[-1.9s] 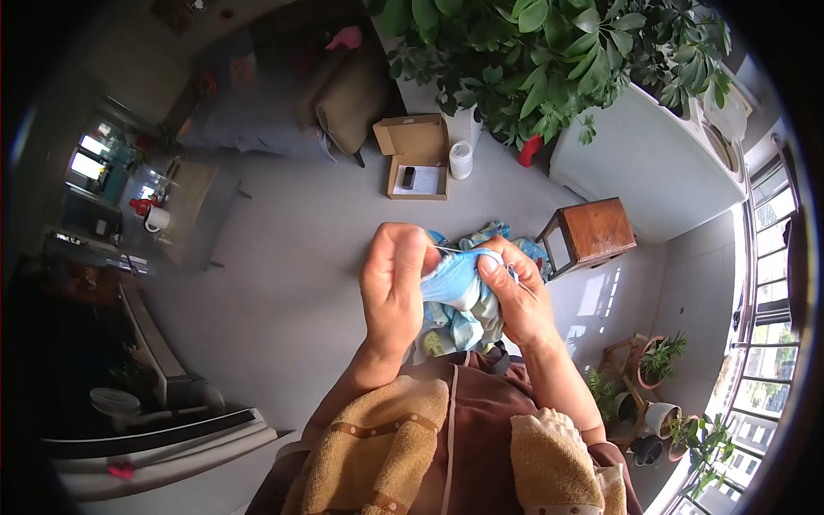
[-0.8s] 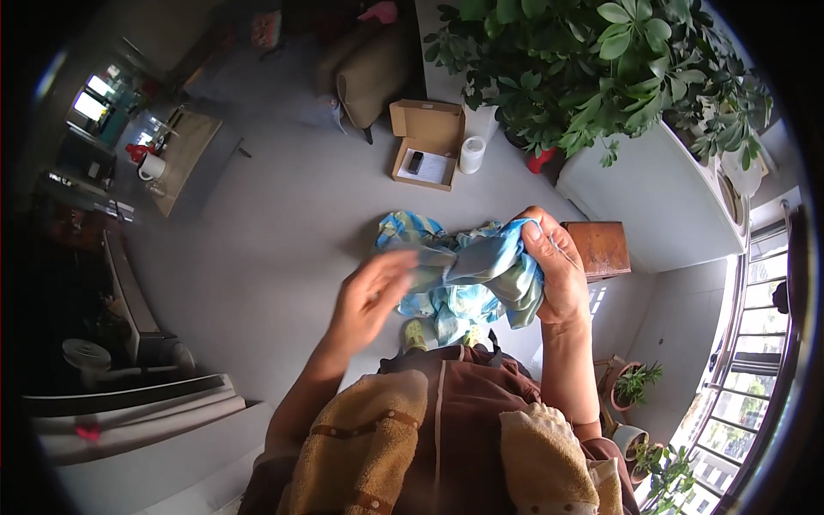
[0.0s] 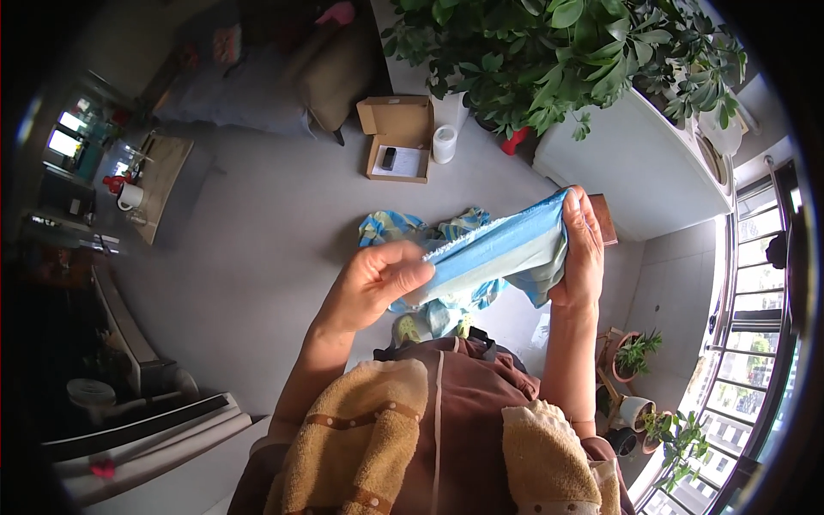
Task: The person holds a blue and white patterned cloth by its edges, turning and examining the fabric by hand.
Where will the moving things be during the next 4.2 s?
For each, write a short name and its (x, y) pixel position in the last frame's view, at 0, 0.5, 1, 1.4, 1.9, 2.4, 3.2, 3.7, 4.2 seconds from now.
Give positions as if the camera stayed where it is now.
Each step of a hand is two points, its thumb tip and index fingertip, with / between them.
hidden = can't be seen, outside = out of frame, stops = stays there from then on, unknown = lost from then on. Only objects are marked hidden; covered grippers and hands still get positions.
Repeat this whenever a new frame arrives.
blue and white patterned cloth: (479, 261) (459, 268) (477, 252) (503, 255) (474, 252) (474, 257) (488, 262) (456, 285) (454, 274)
left hand: (428, 272)/(431, 275) (430, 260)/(434, 251) (475, 303)/(485, 293) (495, 278)/(492, 268) (463, 288)/(480, 286) (321, 384)/(319, 371) (456, 280)/(459, 264) (452, 260)/(452, 256) (330, 357)/(331, 347)
right hand: (573, 195)/(560, 202) (489, 265)/(507, 250) (530, 238)/(542, 254) (521, 233)/(536, 248) (517, 230)/(499, 221) (554, 231)/(543, 219) (573, 232)/(574, 210) (472, 283)/(468, 261) (506, 241)/(504, 243)

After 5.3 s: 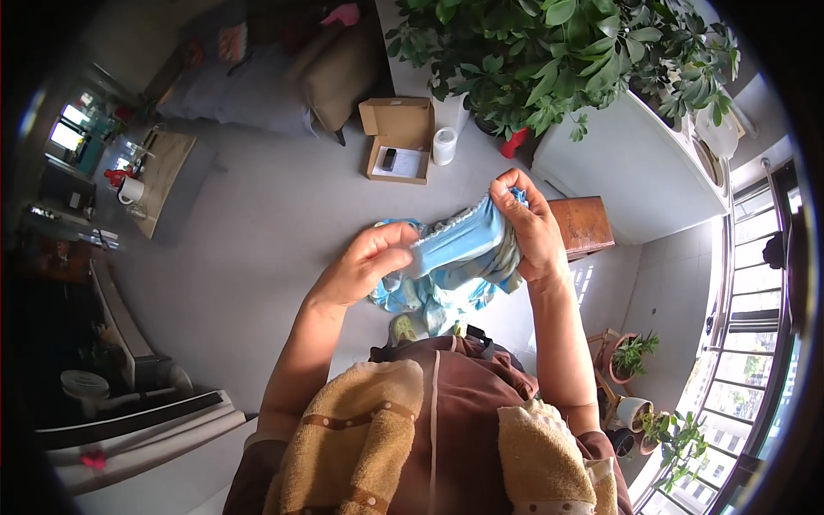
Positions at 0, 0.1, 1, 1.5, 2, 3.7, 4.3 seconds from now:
blue and white patterned cloth: (457, 254) (456, 254) (452, 263) (480, 250) (468, 252) (463, 235) (489, 250)
left hand: (408, 255)/(421, 257) (404, 259)/(417, 259) (450, 229)/(450, 234) (461, 256)/(458, 241) (444, 231)/(436, 228) (452, 268)/(444, 247) (439, 239)/(447, 228)
right hand: (498, 186)/(499, 195) (501, 183)/(502, 192) (487, 273)/(481, 262) (524, 219)/(512, 200) (514, 210)/(502, 194) (533, 216)/(533, 216) (553, 274)/(557, 280)

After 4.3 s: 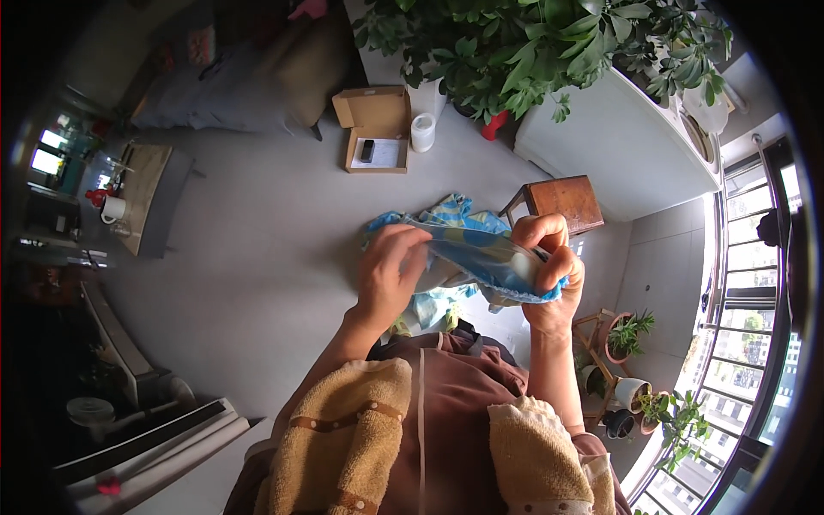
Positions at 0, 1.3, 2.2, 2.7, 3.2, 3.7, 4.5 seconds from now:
blue and white patterned cloth: (466, 260) (442, 249) (466, 260) (440, 266) (421, 265) (435, 263) (442, 263)
left hand: (414, 247)/(421, 236) (378, 218)/(375, 201) (441, 277)/(439, 262) (394, 283)/(387, 278) (318, 349)/(298, 319) (388, 258)/(405, 265) (409, 265)/(418, 258)
right hand: (535, 288)/(540, 291) (448, 299)/(474, 287) (485, 275)/(474, 271) (476, 270)/(469, 264) (471, 226)/(458, 224) (489, 184)/(487, 201) (493, 210)/(492, 219)

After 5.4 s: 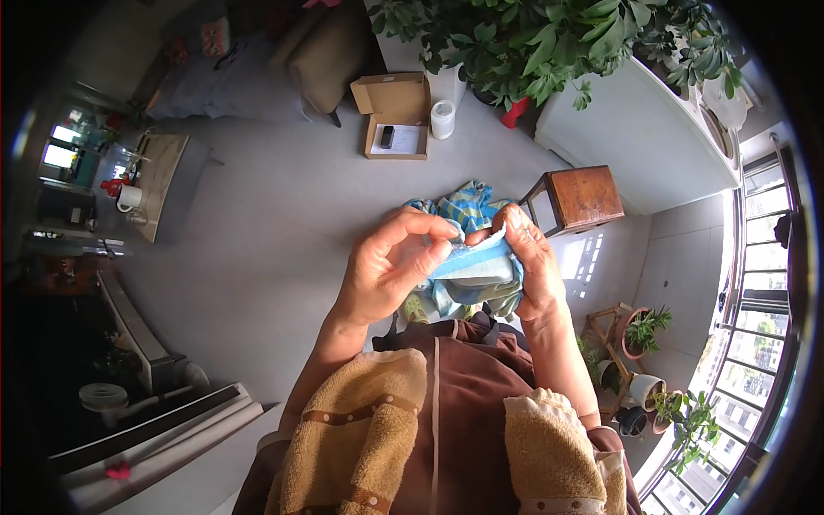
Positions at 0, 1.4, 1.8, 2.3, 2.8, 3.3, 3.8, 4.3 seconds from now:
blue and white patterned cloth: (470, 261) (456, 241) (425, 247) (463, 244) (462, 236) (471, 224) (494, 235) (535, 226)
left hand: (445, 250)/(448, 232) (297, 271)/(301, 273) (378, 291)/(374, 255) (419, 236)/(419, 233) (409, 237)/(406, 230) (443, 253)/(442, 247) (479, 241)/(484, 228) (300, 338)/(298, 327)
right hand: (513, 216)/(503, 227) (511, 215)/(508, 217) (473, 234)/(475, 234) (518, 317)/(517, 309) (537, 283)/(534, 266) (491, 218)/(480, 203) (510, 219)/(495, 208) (471, 219)/(459, 207)

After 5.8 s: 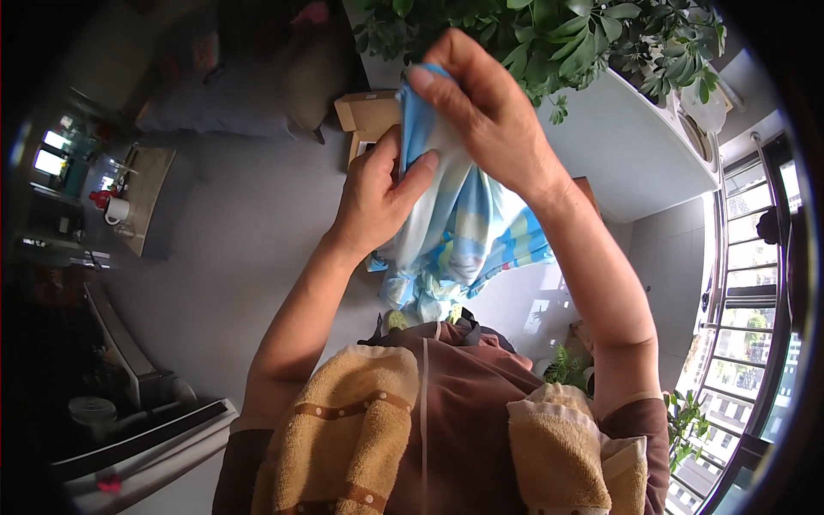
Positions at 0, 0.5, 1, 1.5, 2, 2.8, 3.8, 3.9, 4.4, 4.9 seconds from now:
blue and white patterned cloth: (451, 221) (490, 163) (354, 160) (356, 205) (372, 232) (377, 238) (398, 243) (395, 244) (400, 241) (402, 230)
left hand: (433, 166)/(431, 165) (364, 238)/(362, 233) (79, 161)/(85, 143) (134, 236)/(134, 224) (161, 243)/(159, 233) (335, 244)/(355, 231) (322, 240)/(330, 233) (328, 241)/(338, 233) (366, 256)/(379, 251) (431, 273)/(428, 249)

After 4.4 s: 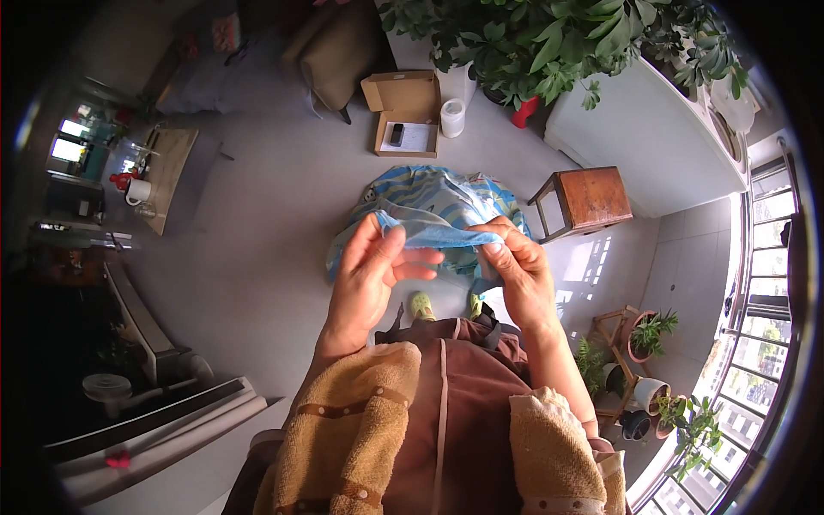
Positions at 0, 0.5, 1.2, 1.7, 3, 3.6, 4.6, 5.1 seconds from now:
blue and white patterned cloth: (431, 216) (434, 204) (401, 227) (404, 227) (412, 227) (416, 229) (435, 221) (409, 230)
left hand: (395, 230)/(409, 225) (463, 251)/(462, 225) (397, 281)/(387, 272) (431, 255)/(430, 249) (311, 222)/(320, 219) (321, 213)/(326, 208) (395, 215)/(389, 192) (316, 254)/(319, 264)
right hand: (485, 249)/(470, 234) (488, 241)/(480, 255) (492, 179)/(485, 197) (496, 168)/(487, 188) (604, 130)/(593, 134) (546, 164)/(540, 150) (475, 207)/(460, 200) (508, 194)/(493, 188)

